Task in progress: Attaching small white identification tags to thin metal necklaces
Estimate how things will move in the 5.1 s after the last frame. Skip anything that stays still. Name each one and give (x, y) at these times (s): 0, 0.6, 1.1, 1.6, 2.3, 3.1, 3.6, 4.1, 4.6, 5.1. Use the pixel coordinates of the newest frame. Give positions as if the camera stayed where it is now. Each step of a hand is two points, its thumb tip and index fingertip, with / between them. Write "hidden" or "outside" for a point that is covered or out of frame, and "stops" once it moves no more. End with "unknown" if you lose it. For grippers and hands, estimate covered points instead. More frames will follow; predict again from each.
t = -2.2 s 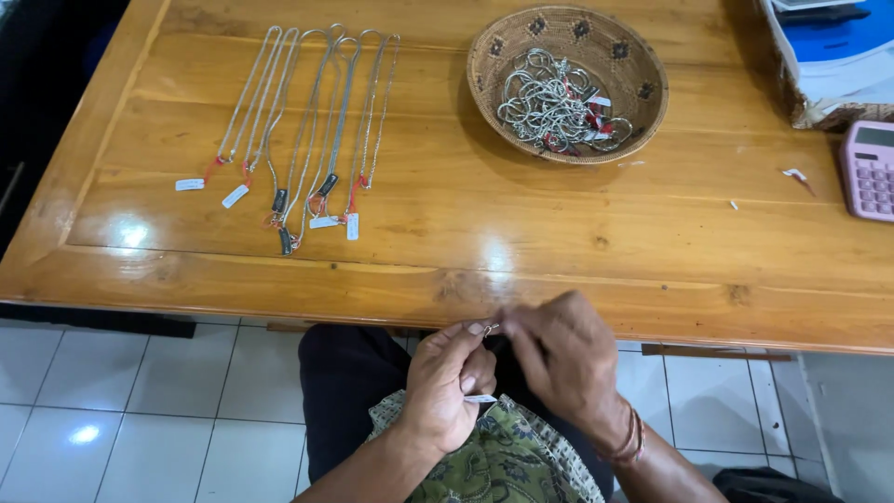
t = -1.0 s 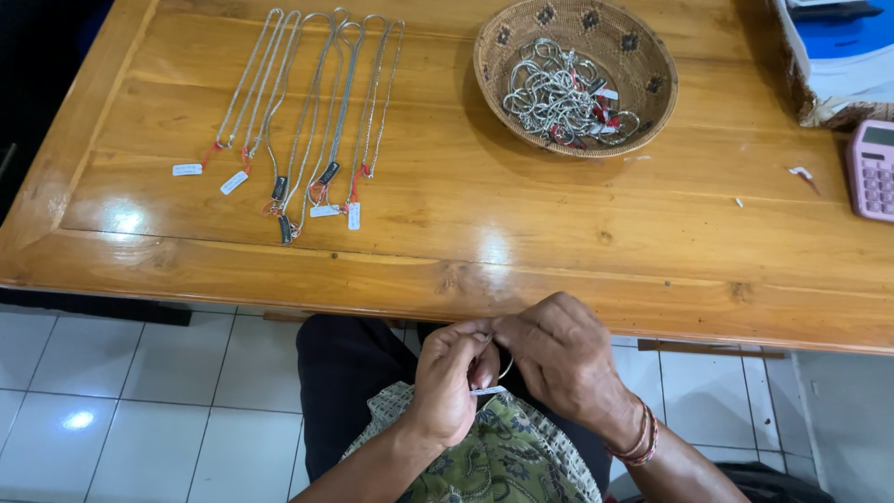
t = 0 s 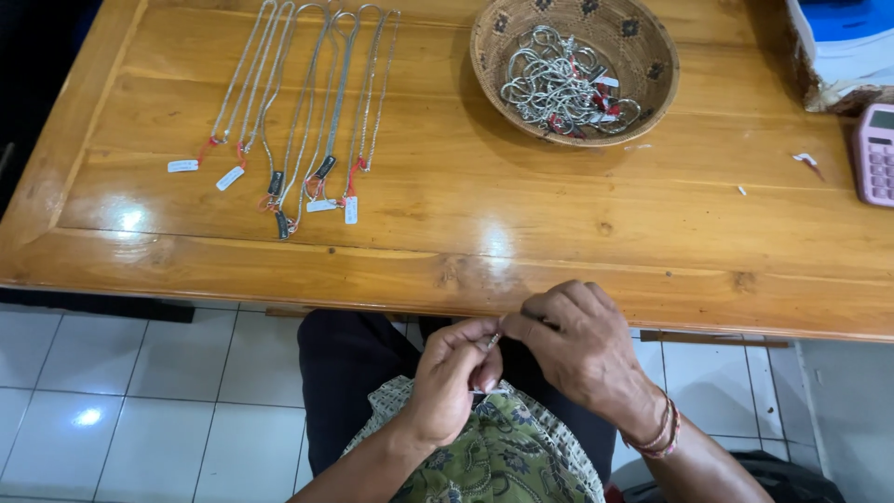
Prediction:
silver chain necklace with white tag: (492, 349) (502, 340) (536, 337) (580, 193) (540, 231) (533, 232) stops
left hand: (484, 343)/(520, 332) (489, 334)/(511, 323) (474, 301)/(486, 292) (498, 166)/(503, 160) (444, 221)/(461, 204) (474, 277)/(463, 239) (468, 280)/(465, 253) (465, 262)/(457, 241) (464, 265)/(461, 243) (458, 262)/(455, 255)
right hand: (516, 324)/(506, 319) (555, 308)/(548, 311) (624, 350)/(611, 362) (664, 235)/(660, 222) (632, 248)/(628, 243) (630, 226)/(627, 225) (638, 231)/(633, 230) (616, 232)/(615, 231) (624, 229)/(625, 229) (563, 244)/(565, 235)

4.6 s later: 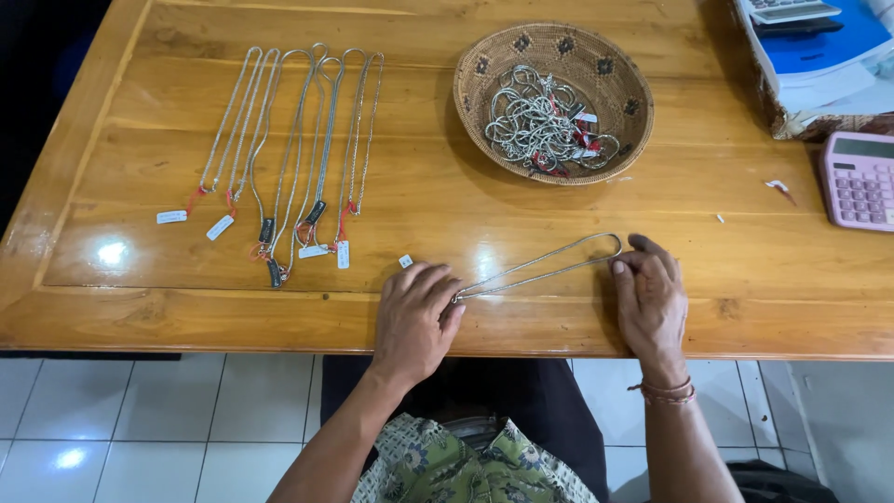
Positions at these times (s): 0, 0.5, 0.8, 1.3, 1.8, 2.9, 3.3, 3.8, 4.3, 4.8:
left hand: (463, 305)/(460, 284) (458, 302)/(454, 296) (457, 298)/(451, 296) (454, 298)/(454, 296) (454, 307)/(454, 295) (449, 302)/(442, 304) (449, 305)/(443, 305) (449, 302)/(441, 304) (448, 303)/(439, 307) (462, 305)/(452, 297)
right hand: (619, 264)/(619, 264) (560, 281)/(562, 273) (593, 267)/(588, 259) (626, 247)/(615, 242) (503, 281)/(501, 272) (468, 289)/(465, 284) (482, 288)/(478, 283) (477, 290)/(471, 283) (464, 307)/(459, 297) (513, 278)/(509, 269)

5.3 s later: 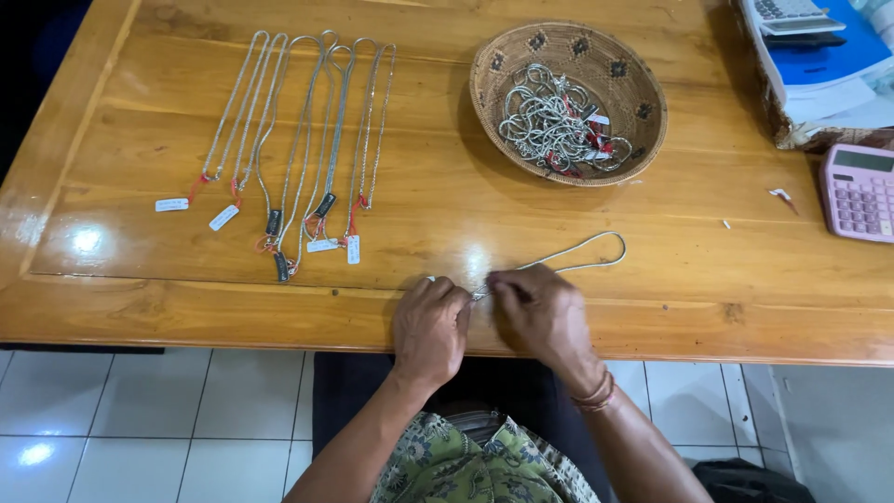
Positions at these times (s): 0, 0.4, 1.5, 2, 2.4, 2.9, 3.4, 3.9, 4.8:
right hand: (498, 286)/(494, 279) (493, 295)/(484, 288) (491, 296)/(488, 289) (494, 298)/(486, 291) (490, 300)/(485, 291) (491, 301)/(488, 297) (520, 289)/(519, 285) stops

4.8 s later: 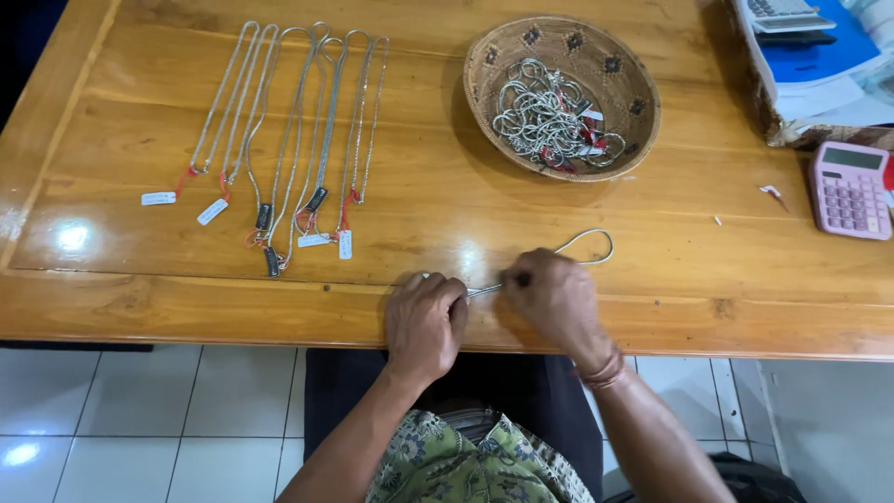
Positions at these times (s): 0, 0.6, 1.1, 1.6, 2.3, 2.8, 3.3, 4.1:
left hand: (466, 301)/(461, 305) (466, 301)/(459, 306) (466, 305)/(460, 305) (470, 307)/(465, 302) (534, 339)/(507, 285) (534, 340)/(509, 286) (533, 345)/(507, 289) (538, 346)/(513, 293)
right hand: (511, 283)/(514, 278) (474, 301)/(473, 295) (489, 298)/(487, 294) (581, 275)/(579, 267) (572, 271)/(569, 263) (575, 263)/(570, 259) (561, 278)/(554, 271) (552, 292)/(546, 284)

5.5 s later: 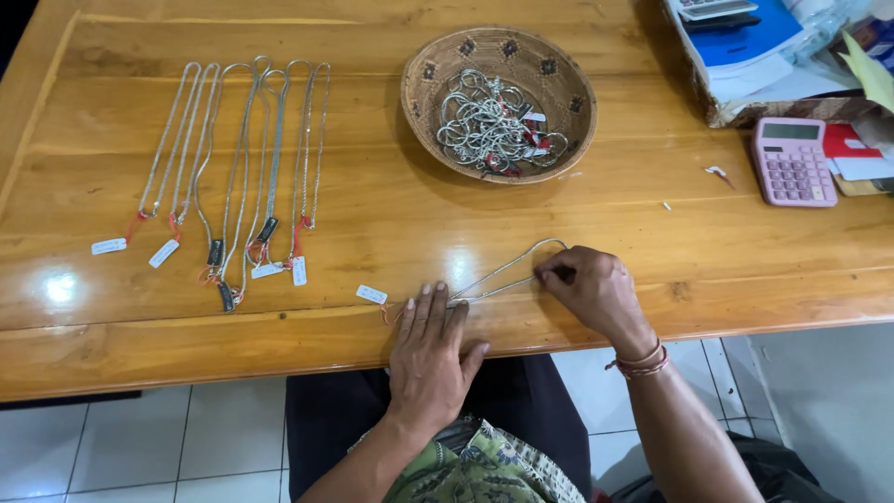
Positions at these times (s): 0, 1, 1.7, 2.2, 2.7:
silver chain necklace with white tag: (490, 281) (500, 284) (496, 289) (486, 286) (477, 293)
left hand: (489, 342)/(466, 303) (489, 312)/(478, 312) (482, 324)/(472, 328) (470, 286)/(463, 286) (459, 304)/(450, 305)
right hand: (545, 276)/(541, 273) (558, 275)/(559, 270) (535, 291)/(526, 290) (494, 281)/(493, 274) (493, 285)/(494, 279)

